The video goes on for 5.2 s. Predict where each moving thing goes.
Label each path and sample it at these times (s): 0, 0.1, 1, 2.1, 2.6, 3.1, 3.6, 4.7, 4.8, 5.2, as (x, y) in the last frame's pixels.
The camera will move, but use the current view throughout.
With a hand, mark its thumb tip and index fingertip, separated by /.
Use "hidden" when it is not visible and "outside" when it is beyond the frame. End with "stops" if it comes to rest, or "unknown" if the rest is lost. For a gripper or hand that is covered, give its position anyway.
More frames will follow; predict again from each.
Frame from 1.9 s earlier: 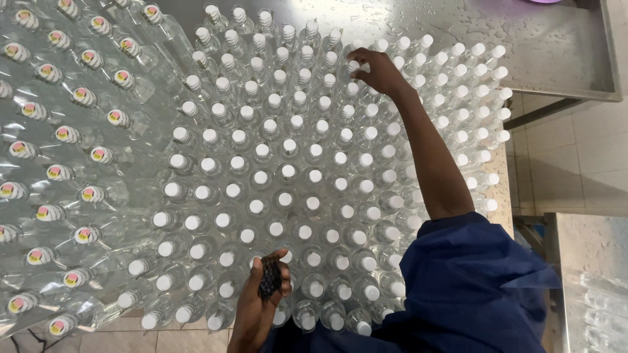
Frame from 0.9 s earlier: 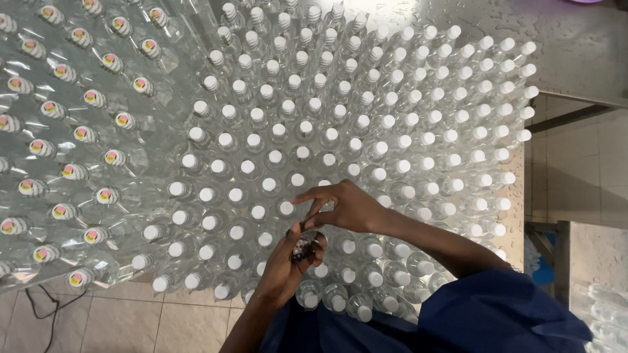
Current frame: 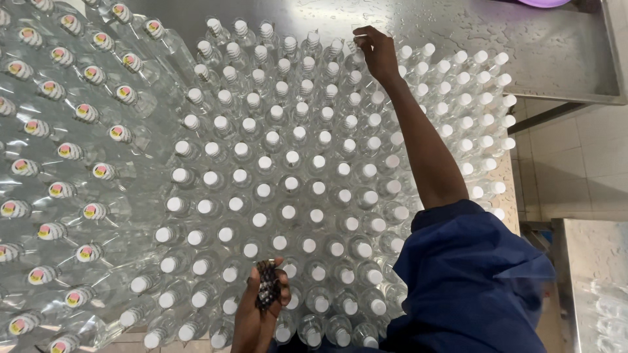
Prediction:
bundle of black patterned cap seals: (267, 284) (266, 284) (269, 283) outside outside outside outside outside stops
clear plastic cap seal: (359, 37) (362, 41) (361, 57) hidden hidden hidden hidden hidden hidden hidden
clear plastic cap seal: hidden hidden hidden outside outside outside hidden (374, 345) stops
left hand: (252, 271)/(280, 262) (252, 269)/(279, 261) (256, 270)/(283, 262) outside outside outside outside outside stops
right hand: (362, 39)/(354, 32) (365, 42)/(357, 36) (360, 63)/(358, 45) outside outside outside outside (396, 321)/(387, 319) (401, 324)/(389, 321) (396, 328)/(391, 323)

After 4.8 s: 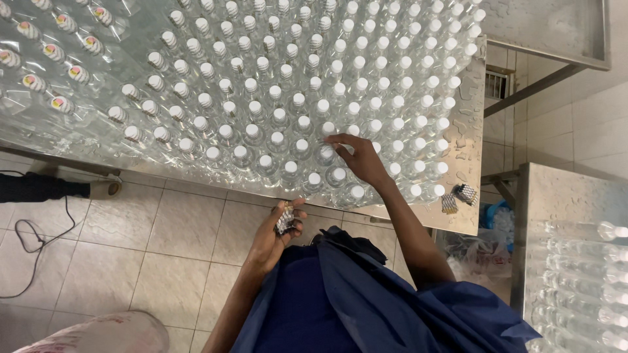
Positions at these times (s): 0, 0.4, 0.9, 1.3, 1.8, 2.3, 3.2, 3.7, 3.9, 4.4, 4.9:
bundle of black patterned cap seals: (286, 221) (289, 220) (300, 222) (314, 222) (317, 221) (282, 190) (271, 174) (302, 167) (305, 163) (298, 163) (286, 161)
clear plastic cap seal: hidden hidden hidden hidden (319, 197) (322, 137) (327, 121) stops
clear plastic cap seal: hidden hidden hidden hidden hidden hidden hidden (302, 143) (308, 138) (315, 115) (320, 95)
left hand: (281, 204)/(301, 202) (285, 204)/(305, 201) (294, 206)/(315, 201) (308, 209)/(325, 202) (314, 203)/(333, 209) (282, 167)/(306, 178) (270, 151)/(297, 161) (299, 143)/(322, 150) (301, 144)/(323, 153) (295, 139)/(318, 151) (279, 139)/(307, 147)
right hand: (336, 147)/(326, 140) (332, 152)/(328, 148) (328, 159)/(324, 139) (327, 197)/(321, 177) (324, 203)/(316, 186) (321, 141)/(320, 131) (324, 131)/(328, 114) (304, 149)/(297, 133) (309, 142)/(305, 126) (316, 125)/(309, 114) (326, 97)/(315, 90)

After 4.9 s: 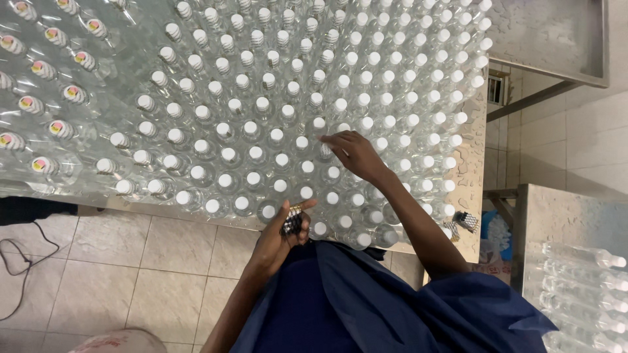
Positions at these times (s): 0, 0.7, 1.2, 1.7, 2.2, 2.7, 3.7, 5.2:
bundle of black patterned cap seals: (292, 221) (294, 220) (309, 221) (308, 222) (299, 213) (298, 214) (335, 219) (293, 196)
clear plastic cap seal: hidden hidden (311, 205) (313, 200) (346, 118) (345, 129) (353, 128) hidden
clear plastic cap seal: hidden hidden hidden hidden hidden hidden (341, 199) (338, 91)
left hand: (286, 201)/(313, 202) (287, 200)/(314, 201) (303, 199)/(329, 201) (304, 202)/(326, 206) (291, 196)/(318, 197) (290, 197)/(316, 197) (329, 200)/(351, 203) (283, 178)/(313, 183)
right hand: (332, 145)/(320, 139) (332, 161)/(322, 139) (314, 206)/(307, 186) (314, 204)/(307, 184) (344, 118)/(341, 107) (346, 139)/(346, 126) (340, 201)/(332, 185) (336, 92)/(338, 78)

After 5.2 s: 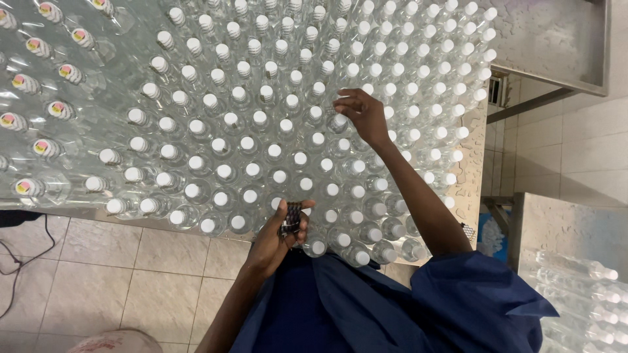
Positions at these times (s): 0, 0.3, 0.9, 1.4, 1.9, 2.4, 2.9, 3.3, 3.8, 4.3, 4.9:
bundle of black patterned cap seals: (291, 219) (292, 220) (291, 218) (293, 216) (299, 215) (302, 215) (310, 225) (298, 211) (285, 215) (284, 214) (290, 213)
clear plastic cap seal: hidden hidden hidden hidden hidden hidden (317, 203) (332, 115) (346, 75) (345, 82) (346, 91)
left hand: (281, 201)/(311, 204) (281, 202)/(310, 204) (280, 201)/(310, 203) (283, 198)/(312, 201) (288, 196)/(318, 199) (292, 197)/(320, 199) (307, 201)/(329, 203) (291, 194)/(317, 196) (276, 199)/(305, 198) (273, 198)/(302, 197) (280, 195)/(308, 196)
right hand: (336, 108)/(338, 93) (343, 110)/(337, 101) (346, 114)/(338, 106) (344, 122)/(346, 111) (347, 124)/(340, 104) (316, 200)/(310, 174) (318, 204)/(308, 185) (332, 123)/(327, 111) (342, 78)/(347, 62) (342, 80)/(343, 68) (343, 98)/(343, 80)

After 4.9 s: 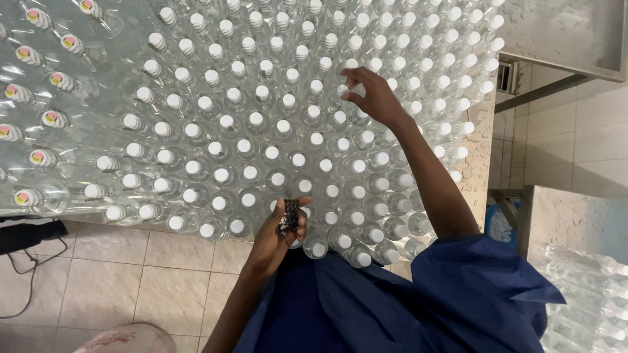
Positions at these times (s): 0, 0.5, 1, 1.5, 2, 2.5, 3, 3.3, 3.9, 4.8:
bundle of black patterned cap seals: (289, 218) (287, 218) (292, 216) (302, 221) (290, 213) (276, 213) (280, 211) stops
clear plastic cap seal: hidden hidden hidden (305, 203) (327, 104) (349, 60) stops
left hand: (278, 200)/(307, 200) (276, 201)/(306, 200) (282, 200)/(310, 199) (296, 200)/(320, 202) (281, 195)/(310, 195) (265, 196)/(295, 195) (271, 194)/(300, 194) stops
right hand: (342, 97)/(341, 78) (343, 100)/(341, 84) (322, 150)/(316, 131) (307, 206)/(299, 188) (328, 114)/(324, 108) (352, 57)/(345, 49) (349, 73)/(349, 47) (349, 71)/(345, 59) (345, 75)/(348, 58) (354, 77)/(344, 51)

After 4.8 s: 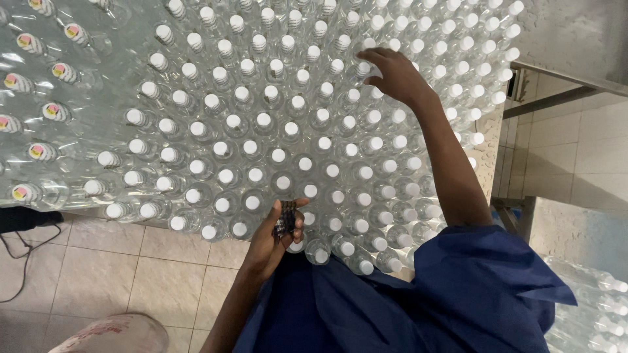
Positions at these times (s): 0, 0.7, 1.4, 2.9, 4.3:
bundle of black patterned cap seals: (286, 219) (308, 221) (289, 215) (283, 210) (267, 215)
clear plastic cap seal: hidden (310, 202) (374, 40) hidden hidden
left hand: (277, 202)/(306, 201) (303, 200)/(326, 198) (280, 197)/(310, 198) (272, 192)/(303, 191) (255, 195)/(288, 192)
right hand: (366, 82)/(357, 55) (310, 205)/(301, 182) (372, 43)/(372, 30) (343, 97)/(340, 80) (379, 6)/(374, 2)

